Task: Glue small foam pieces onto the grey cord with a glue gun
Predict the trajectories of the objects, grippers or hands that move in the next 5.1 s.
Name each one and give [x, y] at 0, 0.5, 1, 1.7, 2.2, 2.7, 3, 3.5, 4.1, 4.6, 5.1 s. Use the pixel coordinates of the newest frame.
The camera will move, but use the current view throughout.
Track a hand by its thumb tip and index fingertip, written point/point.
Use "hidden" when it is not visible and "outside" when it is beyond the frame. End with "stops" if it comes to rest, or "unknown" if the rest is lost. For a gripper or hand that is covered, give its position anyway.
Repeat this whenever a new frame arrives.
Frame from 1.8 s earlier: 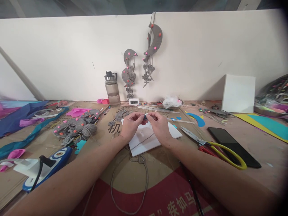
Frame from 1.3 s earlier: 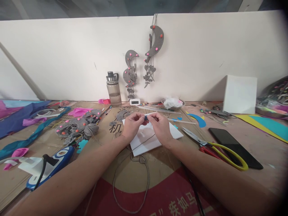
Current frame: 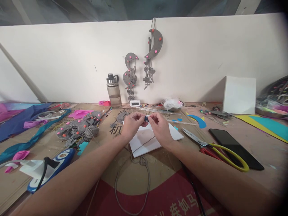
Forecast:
small blue foam piece: [146, 119] [146, 120] [130, 111] [134, 115] stops
blue hot glue gun: hidden hidden [145, 120] [157, 109] [151, 112] [149, 114] stops
left hand: [146, 116]/[145, 118] [146, 117]/[145, 118] [130, 110]/[128, 111] [133, 112]/[133, 114] [132, 112]/[130, 114] stops
right hand: [150, 117]/[149, 119] [149, 118]/[150, 120] [148, 117]/[146, 118] [157, 119]/[159, 115] [148, 120]/[148, 116] [147, 123]/[147, 115] stops

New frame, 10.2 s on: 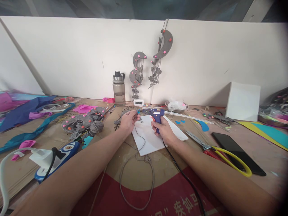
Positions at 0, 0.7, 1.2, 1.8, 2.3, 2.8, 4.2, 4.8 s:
small blue foam piece: [139, 112] [139, 112] [139, 111] [151, 112] [153, 114] [153, 114] [153, 116] [155, 116]
left hand: [138, 111]/[136, 113] [139, 112]/[137, 113] [137, 110]/[137, 111] [149, 114]/[150, 114] [153, 114]/[151, 113] [154, 113]/[153, 114] [153, 116]/[153, 116] [156, 115]/[155, 116]
right hand: [151, 122]/[155, 120] [151, 122]/[155, 120] [158, 122]/[160, 121] [152, 115]/[156, 114] [155, 114]/[157, 116] [156, 114]/[156, 117] [155, 115]/[155, 117] [156, 116]/[158, 118]

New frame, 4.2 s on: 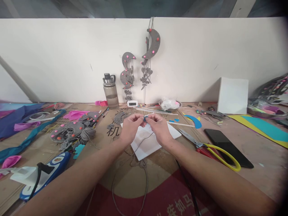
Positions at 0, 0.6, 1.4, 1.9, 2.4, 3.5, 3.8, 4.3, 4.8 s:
small blue foam piece: [145, 119] [147, 119] [144, 119] [147, 119] [143, 118] [122, 110] [124, 113] [124, 112] [131, 115]
grey cord: [136, 164] [136, 164] [136, 164] [136, 164] [136, 164] [126, 174] [130, 171] [123, 183] [125, 180]
blue hot glue gun: hidden hidden hidden hidden hidden [153, 130] [153, 130] [153, 130] [152, 119]
left hand: [144, 119]/[144, 118] [147, 118]/[147, 118] [143, 118]/[143, 120] [147, 118]/[148, 119] [142, 116]/[142, 118] [122, 111]/[121, 112] [123, 112]/[123, 113] [124, 112]/[123, 113] [131, 114]/[130, 115]

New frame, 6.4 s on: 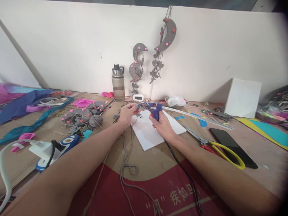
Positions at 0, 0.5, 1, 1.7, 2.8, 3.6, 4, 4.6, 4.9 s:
small blue foam piece: [138, 106] [137, 106] [137, 106] [138, 106] [149, 107] [151, 111] [153, 110] [154, 110] [151, 110]
left hand: [139, 105]/[138, 106] [139, 104]/[137, 106] [138, 104]/[137, 106] [139, 105]/[137, 107] [147, 107]/[148, 107] [152, 108]/[150, 111] [154, 109]/[153, 111] [155, 110]/[153, 111] [152, 108]/[150, 110]
right hand: [151, 116]/[151, 113] [151, 117]/[151, 114] [151, 118]/[151, 113] [151, 118]/[151, 114] [149, 112]/[153, 107] [153, 109]/[152, 110] [154, 109]/[153, 111] [155, 110]/[154, 112] [154, 111]/[155, 109]

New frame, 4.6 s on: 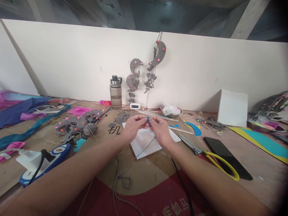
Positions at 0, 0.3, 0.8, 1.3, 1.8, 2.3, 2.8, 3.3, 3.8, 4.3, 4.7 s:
small blue foam piece: [148, 119] [145, 119] [147, 122] [148, 123] [147, 123] [147, 122] [147, 122] [144, 120] [120, 102] [125, 101] [132, 101]
blue hot glue gun: hidden hidden hidden hidden hidden hidden hidden hidden [143, 116] [151, 124] [152, 124]
left hand: [149, 119]/[147, 120] [146, 117]/[144, 119] [146, 121]/[146, 122] [146, 124]/[146, 124] [144, 126]/[146, 126] [144, 124]/[145, 125] [144, 124]/[146, 125] [140, 119]/[142, 119] [120, 101]/[120, 103] [125, 100]/[124, 101] [131, 99]/[131, 101]
right hand: [149, 119]/[148, 121] [148, 120]/[149, 118] [150, 120]/[147, 119] [149, 121]/[148, 122] [149, 123]/[148, 124] [149, 122]/[147, 123] [149, 122]/[147, 122] [148, 122]/[146, 121] [148, 129]/[136, 137] [151, 126]/[158, 131] [154, 129]/[157, 132]

